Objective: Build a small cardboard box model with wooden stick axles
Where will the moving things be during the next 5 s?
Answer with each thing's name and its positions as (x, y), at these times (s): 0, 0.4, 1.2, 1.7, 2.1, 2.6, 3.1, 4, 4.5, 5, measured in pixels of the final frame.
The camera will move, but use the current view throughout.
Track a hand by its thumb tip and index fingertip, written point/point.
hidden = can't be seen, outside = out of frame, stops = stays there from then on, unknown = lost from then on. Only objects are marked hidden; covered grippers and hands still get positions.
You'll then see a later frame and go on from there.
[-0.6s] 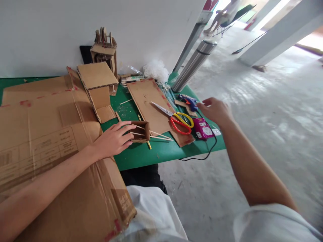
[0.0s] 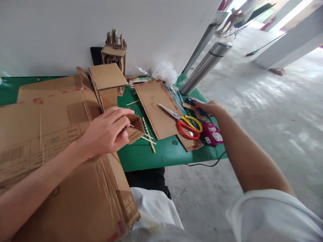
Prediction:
small cardboard box: (131, 128) (131, 133) (128, 121) (129, 118) (127, 114) (131, 126) (129, 129) stops
blue hot glue gun: (196, 104) (195, 103) (203, 95) (209, 88) (202, 91) (191, 97) (193, 97) (197, 103) stops
thin wooden stick: (143, 134) (149, 139) (141, 123) (136, 121) (133, 120) (146, 132) (146, 132) (146, 133) (147, 129) (167, 119)
thin wooden stick: (147, 139) (148, 147) (141, 129) (134, 128) (130, 126) (143, 136) (145, 135) (146, 136) (147, 133) (163, 122)
left hand: (123, 131)/(127, 131) (123, 134)/(128, 133) (116, 126)/(118, 125) (113, 128)/(119, 125) (110, 124)/(118, 121) (119, 133)/(121, 131) (124, 140)/(124, 131) (127, 138)/(127, 131) (127, 138)/(124, 135) (126, 137)/(122, 134)

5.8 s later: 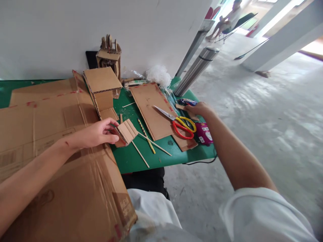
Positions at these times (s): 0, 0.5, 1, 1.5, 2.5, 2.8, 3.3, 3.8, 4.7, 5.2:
small cardboard box: (125, 132) (118, 131) (119, 136) (121, 142) (121, 142) (121, 142) (121, 143) (121, 143) (122, 145) (128, 152)
blue hot glue gun: hidden hidden (166, 132) (161, 153) (151, 145) (147, 144) (145, 145) (149, 151) (153, 153) (160, 164)
left hand: (122, 139)/(120, 128) (119, 129)/(120, 122) (121, 130)/(123, 125) (126, 138)/(131, 132) (123, 145)/(122, 146) (123, 146)/(124, 148) (124, 146)/(124, 146) (121, 146)/(119, 144) (124, 147)/(130, 129) (129, 164)/(136, 155)

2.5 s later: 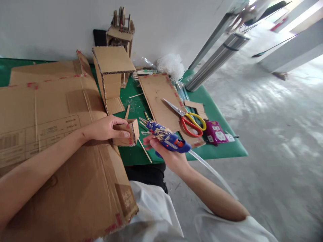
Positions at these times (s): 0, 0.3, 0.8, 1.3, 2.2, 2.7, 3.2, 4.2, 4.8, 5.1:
small cardboard box: (127, 132) (127, 133) (127, 134) (127, 134) (128, 136) (134, 144) stops
blue hot glue gun: (167, 137) (161, 136) (159, 137) (163, 145) (165, 147) (171, 160) (171, 163) (170, 166) (169, 172) (168, 173)
left hand: (130, 136)/(127, 137) (129, 137)/(129, 139) (131, 137)/(130, 138) (127, 137)/(124, 134) (130, 138)/(137, 120) (134, 156)/(142, 147) (136, 161)/(142, 150) (137, 160)/(142, 149) (137, 159)/(143, 147) (137, 161)/(143, 144)
right hand: (150, 141)/(147, 142) (145, 140)/(140, 142) (144, 140)/(138, 142) (147, 146)/(147, 148) (148, 147)/(156, 153) (155, 162)/(163, 165) (157, 167)/(163, 169) (157, 170)/(164, 171) (158, 172)/(163, 174) (157, 173)/(162, 174)

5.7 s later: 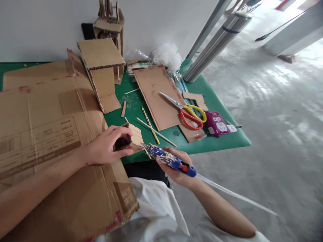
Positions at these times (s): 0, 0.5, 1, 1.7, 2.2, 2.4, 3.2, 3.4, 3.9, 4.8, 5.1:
blue hot glue gun: (171, 161) (171, 158) (171, 158) (170, 158) (170, 158) (169, 158) (169, 157) (168, 157) (166, 156) stops
left hand: (133, 152)/(132, 137) (131, 146)/(130, 133) (133, 150)/(129, 127) (133, 148)/(129, 128) (133, 149)/(130, 128) (133, 149)/(131, 129) stops

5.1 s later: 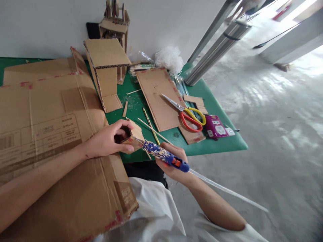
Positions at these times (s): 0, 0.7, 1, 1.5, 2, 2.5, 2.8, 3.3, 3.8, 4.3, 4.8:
right hand: (156, 156)/(163, 160) (154, 156)/(161, 160) (154, 155)/(162, 160) (153, 155)/(161, 160) (155, 155)/(163, 160) (155, 156)/(163, 160) (157, 157)/(165, 161) (157, 157)/(166, 161) (159, 157)/(169, 162) (160, 157)/(170, 162) (162, 159)/(172, 163)

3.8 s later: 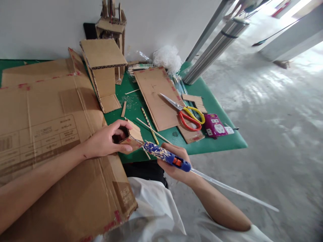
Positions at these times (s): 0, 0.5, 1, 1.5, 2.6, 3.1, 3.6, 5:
blue hot glue gun: (167, 156) (167, 156) (168, 157) (169, 158) (171, 158) (171, 159) (171, 158) (172, 145)
right hand: (158, 157)/(168, 161) (159, 157)/(168, 162) (160, 158)/(170, 163) (162, 159)/(171, 164) (164, 159)/(174, 164) (165, 159)/(175, 164) (164, 159)/(171, 163) (170, 152)/(166, 157)

